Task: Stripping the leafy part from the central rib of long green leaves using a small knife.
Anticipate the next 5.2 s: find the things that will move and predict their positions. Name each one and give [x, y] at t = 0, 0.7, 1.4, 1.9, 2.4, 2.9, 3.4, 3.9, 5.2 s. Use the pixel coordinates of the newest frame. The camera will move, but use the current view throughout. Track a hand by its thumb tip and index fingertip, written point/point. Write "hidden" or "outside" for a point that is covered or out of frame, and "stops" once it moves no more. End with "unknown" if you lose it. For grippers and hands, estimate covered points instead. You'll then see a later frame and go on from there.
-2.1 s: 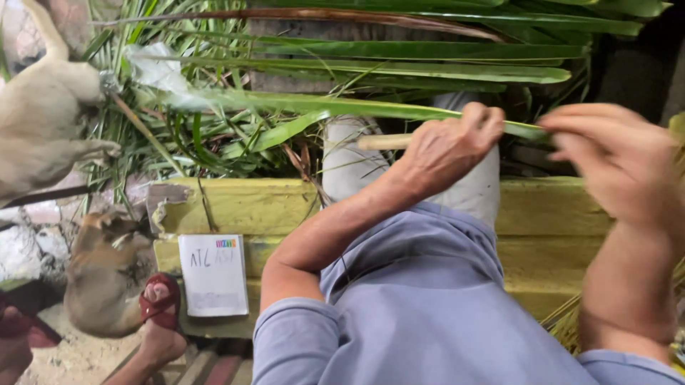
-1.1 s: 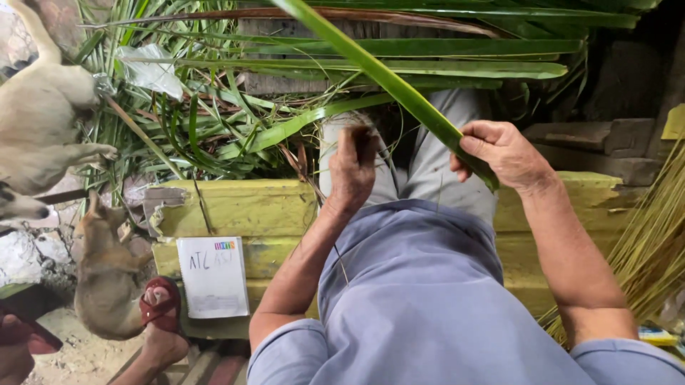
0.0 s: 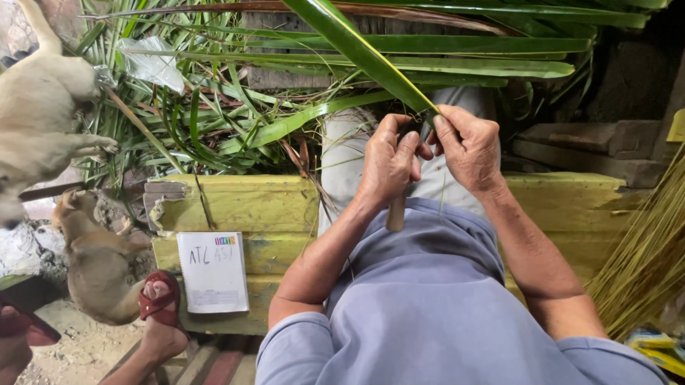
small knife with wooden handle: [402, 180] [407, 181] [409, 178] [406, 175] [396, 162] [368, 148] [371, 149] [398, 169] [254, 151]
long green palm leaf with yellow rib: [366, 58] [386, 51] [385, 52] [378, 53] [340, 53] [309, 69] [329, 86] [373, 103] hidden
left hand: [411, 133]/[415, 119] [413, 130]/[415, 123] [414, 128]/[415, 120] [414, 122]/[414, 115] [408, 125]/[406, 116] [375, 108]/[368, 103] [366, 112]/[360, 112] [397, 124]/[389, 124] [228, 126]/[227, 128]
right hand: [438, 115]/[427, 115] [439, 116]/[435, 104] [441, 114]/[432, 109] [437, 114]/[426, 114] [436, 118]/[426, 113] [439, 145]/[427, 135] [465, 158]/[464, 131] [422, 139]/[417, 127] unknown

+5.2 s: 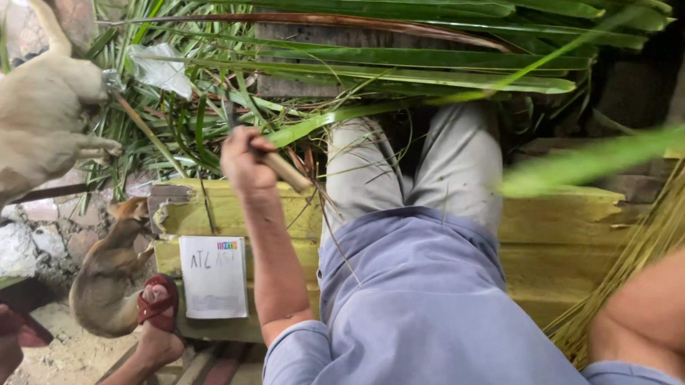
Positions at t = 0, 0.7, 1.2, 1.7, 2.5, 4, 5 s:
small knife with wooden handle: [262, 153] [393, 150] [355, 124] [188, 158] [346, 141] [400, 190] [400, 188]
long green palm leaf with yellow rib: hidden [471, 75] [496, 86] [486, 107] [473, 133] [414, 105] [406, 108]
left hand: [238, 128]/[237, 129] [424, 170]/[415, 140] [375, 117]/[369, 120] [143, 120]/[135, 123] [337, 99]/[342, 101] [415, 151]/[424, 133] [416, 149]/[422, 135]

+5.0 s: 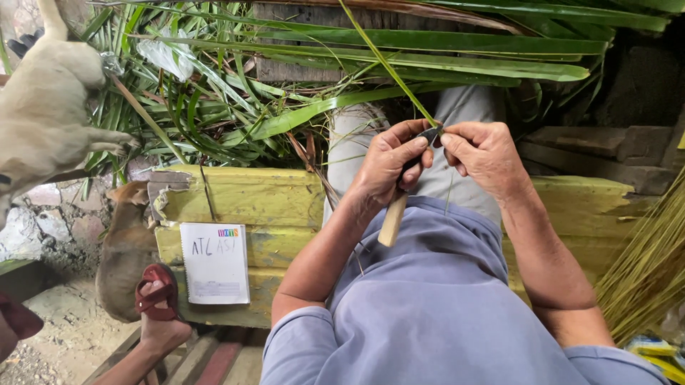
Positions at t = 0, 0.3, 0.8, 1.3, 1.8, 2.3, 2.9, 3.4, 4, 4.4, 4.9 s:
small knife with wooden handle: [404, 180] [395, 173] [356, 148] [319, 136] [381, 170] [409, 191] [404, 194] [398, 181] [400, 187] [378, 161] [353, 142]
long green palm leaf with yellow rib: [412, 96] [425, 124] [424, 144] [435, 159] [438, 109] [418, 111] [412, 117] [410, 115] [416, 122] [422, 136] [422, 147]
left hand: [421, 140]/[428, 125] [407, 127]/[412, 113] [356, 98]/[356, 81] [303, 96]/[294, 91] [387, 125]/[390, 101] [425, 149]/[434, 128] [421, 152]/[430, 136] [407, 134]/[413, 118] [414, 143]/[419, 126] [384, 113]/[387, 96] [350, 90]/[351, 71]
right hand: [447, 140]/[440, 140] [448, 147]/[440, 149] [458, 170]/[452, 173] [460, 173]/[454, 175] [462, 141]/[459, 140] [445, 146]/[447, 140] [446, 150]/[446, 148] [443, 153]/[444, 152] [444, 153]/[444, 151] [448, 164]/[447, 161] [450, 173]/[442, 175]

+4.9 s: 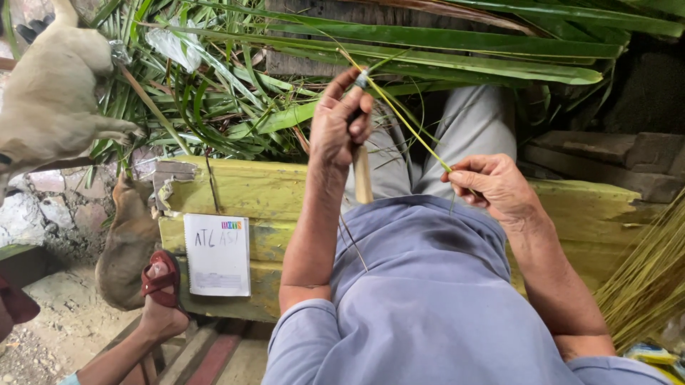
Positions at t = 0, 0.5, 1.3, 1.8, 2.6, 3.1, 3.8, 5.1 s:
small knife with wooden handle: [359, 141] [341, 147] [387, 166] [317, 125] [415, 198] [367, 152] [420, 195] [373, 164]
long green palm leaf with yellow rib: [428, 148] [446, 134] [439, 145] [460, 157] [441, 130] [445, 161] [440, 124] [598, 111]
left hand: [357, 89]/[359, 70] [332, 92]/[321, 70] [395, 117]/[400, 98] [298, 77]/[294, 58] [438, 152]/[444, 135] [367, 100]/[365, 79] [439, 149]/[445, 130] [371, 113]/[373, 92]
right hand: [455, 175]/[447, 176] [469, 159]/[461, 160] [467, 170]/[462, 164] [491, 180]/[481, 182] [470, 161]/[464, 161] [473, 183]/[469, 181] [467, 154]/[461, 152] outside

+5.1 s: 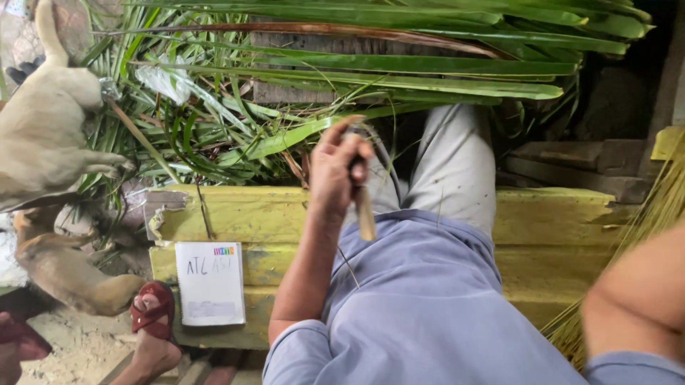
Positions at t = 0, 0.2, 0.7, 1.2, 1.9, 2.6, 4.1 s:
small knife with wooden handle: [359, 182] [386, 186] [366, 169] [379, 196] [393, 209] [372, 185] [384, 201]
long green palm leaf with yellow rib: [559, 125] [589, 121] [421, 140] [366, 123] [363, 108] [369, 115] [368, 117]
left hand: [353, 134]/[354, 114] [391, 144]/[391, 120] [360, 125]/[364, 120] [387, 151]/[390, 132] [407, 165]/[412, 146] [377, 138]/[378, 119] [392, 154]/[394, 135]
right hand: [644, 74]/[666, 78] [527, 104]/[543, 107] [443, 186]/[435, 172] [440, 169]/[432, 167] [433, 166]/[426, 161] [435, 173]/[428, 167] [431, 170]/[431, 165]

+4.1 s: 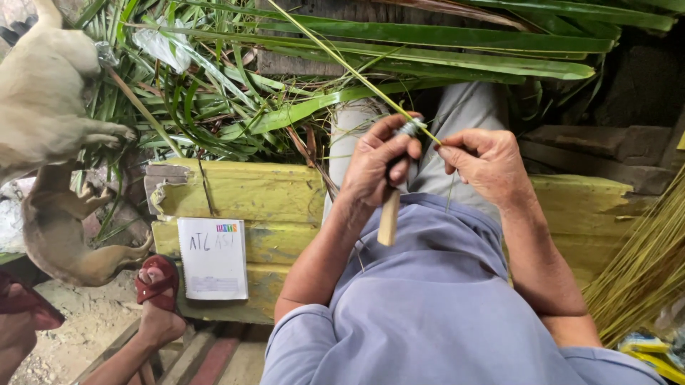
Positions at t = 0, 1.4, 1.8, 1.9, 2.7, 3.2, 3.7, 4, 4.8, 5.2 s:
small knife with wooden handle: [393, 184] [407, 191] [391, 175] [375, 164] [411, 197] [384, 170] [357, 154] [335, 145] [388, 174] [376, 160]
long green palm leaf with yellow rib: [380, 94] [378, 84] [379, 90] [381, 96] [390, 93] [396, 106] [407, 120] [408, 126] [432, 141] [444, 155]
left hand: [403, 135]/[407, 114] [423, 146]/[427, 124] [397, 127]/[400, 106] [378, 114]/[382, 93] [430, 154]/[438, 134] [389, 121]/[392, 104] [354, 102]/[354, 84] [326, 89]/[329, 71] [388, 126]/[388, 108] [373, 109]/[369, 91]
right hand: [444, 153]/[444, 148] [460, 148]/[454, 144] [459, 157]/[455, 152] [470, 167]/[464, 163] [469, 157]/[461, 157] [478, 171]/[468, 169] [509, 191]/[497, 187] [532, 207]/[517, 203] [462, 167]/[454, 165] [474, 178]/[465, 176]

